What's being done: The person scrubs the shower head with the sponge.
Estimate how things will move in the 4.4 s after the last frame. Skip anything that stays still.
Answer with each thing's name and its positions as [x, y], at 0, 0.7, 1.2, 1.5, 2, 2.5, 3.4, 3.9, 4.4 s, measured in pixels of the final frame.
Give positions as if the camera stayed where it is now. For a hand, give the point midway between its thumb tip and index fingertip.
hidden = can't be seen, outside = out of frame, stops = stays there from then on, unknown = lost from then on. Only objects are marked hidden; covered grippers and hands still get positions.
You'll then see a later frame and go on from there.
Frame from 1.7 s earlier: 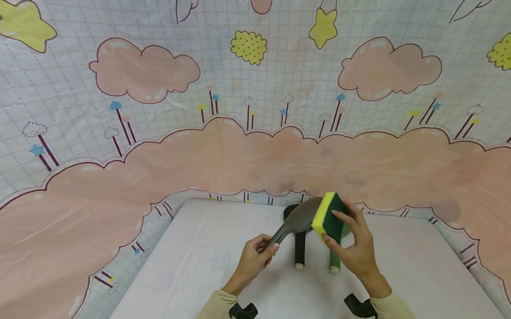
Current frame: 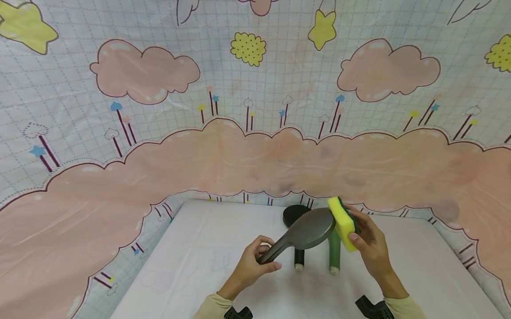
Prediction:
gray shower head: [299, 235] [294, 228] [291, 224] [290, 224] [290, 226] [292, 224] [293, 221] [293, 212] [291, 204]
yellow and green sponge: [343, 223] [340, 220] [335, 222] [333, 220] [333, 219] [334, 220] [332, 217] [326, 217] [309, 226]
left hand: [272, 254] [273, 248] [271, 247] [271, 251] [270, 254] [273, 253] [280, 248] [284, 238] [285, 231]
right hand: [343, 222] [337, 220] [333, 220] [332, 220] [330, 219] [331, 221] [328, 219] [322, 220] [305, 229]

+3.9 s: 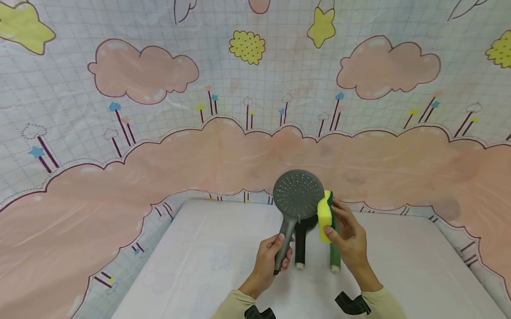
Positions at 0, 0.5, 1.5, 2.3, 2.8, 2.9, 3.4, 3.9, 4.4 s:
gray shower head: [293, 211] [291, 203] [294, 210] [297, 219] [298, 223] [298, 223] [300, 226] [300, 229] [301, 231]
yellow and green sponge: [326, 216] [309, 225] [321, 220] [330, 213] [325, 214] [321, 216] [325, 213] [319, 213] [318, 213]
left hand: [284, 238] [285, 230] [283, 232] [283, 242] [286, 246] [287, 246] [287, 249] [290, 251] [291, 251]
right hand: [322, 219] [306, 228] [309, 227] [319, 220] [312, 222] [310, 224] [314, 221] [308, 222] [306, 220]

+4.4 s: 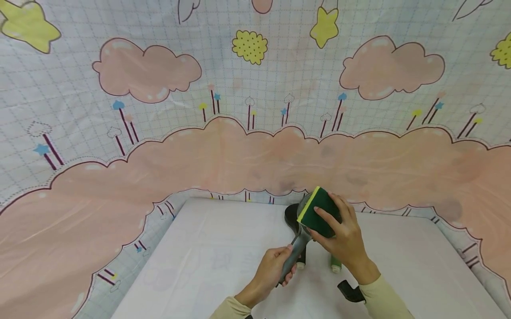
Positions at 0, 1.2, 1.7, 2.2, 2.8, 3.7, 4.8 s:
gray shower head: [302, 231] [302, 232] [306, 229] [305, 224] [300, 217] [296, 210] [295, 207]
yellow and green sponge: [319, 213] [322, 215] [331, 213] [338, 215] [325, 223] [306, 236] [298, 247]
left hand: [292, 251] [292, 251] [292, 252] [288, 247] [287, 240] [288, 239] [286, 232]
right hand: [307, 220] [310, 224] [320, 221] [326, 222] [314, 231] [296, 244] [287, 258]

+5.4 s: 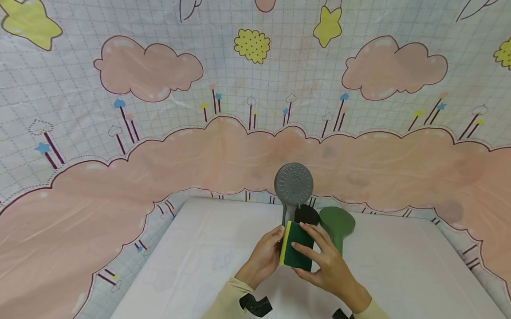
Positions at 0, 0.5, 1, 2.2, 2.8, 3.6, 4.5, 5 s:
yellow and green sponge: [297, 246] [304, 233] [310, 230] [302, 235] [297, 248] [304, 233] [302, 237] [296, 250]
right hand: [286, 256] [294, 242] [300, 239] [291, 246] [287, 259] [294, 243] [292, 247] [285, 261]

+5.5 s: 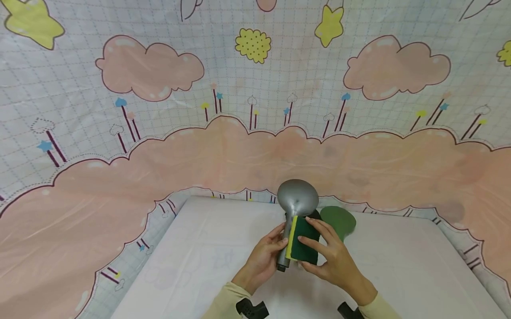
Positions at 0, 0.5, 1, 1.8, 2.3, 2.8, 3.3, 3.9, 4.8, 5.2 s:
gray shower head: [292, 212] [293, 211] [290, 213] [291, 212] [293, 213] [293, 216] [290, 213] [286, 216] [270, 222] [269, 224]
yellow and green sponge: [303, 240] [305, 233] [296, 249] [302, 241] [303, 243] [300, 250] [302, 239] [297, 255] [335, 246] [346, 248]
left hand: [283, 230] [283, 230] [279, 227] [281, 230] [283, 233] [282, 233] [282, 235] [278, 231] [263, 230] [262, 231]
right hand: [292, 250] [294, 243] [284, 260] [290, 252] [291, 254] [289, 260] [292, 249] [286, 265] [324, 255] [335, 256]

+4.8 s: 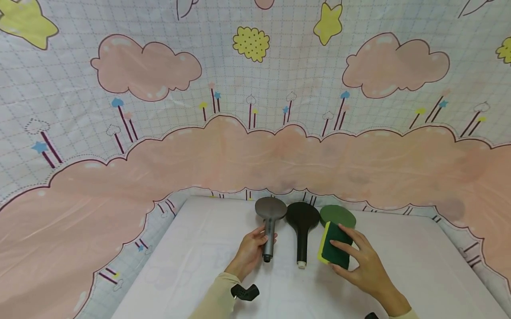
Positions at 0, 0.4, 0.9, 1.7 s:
yellow and green sponge: [335, 245] [346, 247] [353, 246] [365, 248]
right hand: [324, 255] [335, 255] [343, 254] [352, 251]

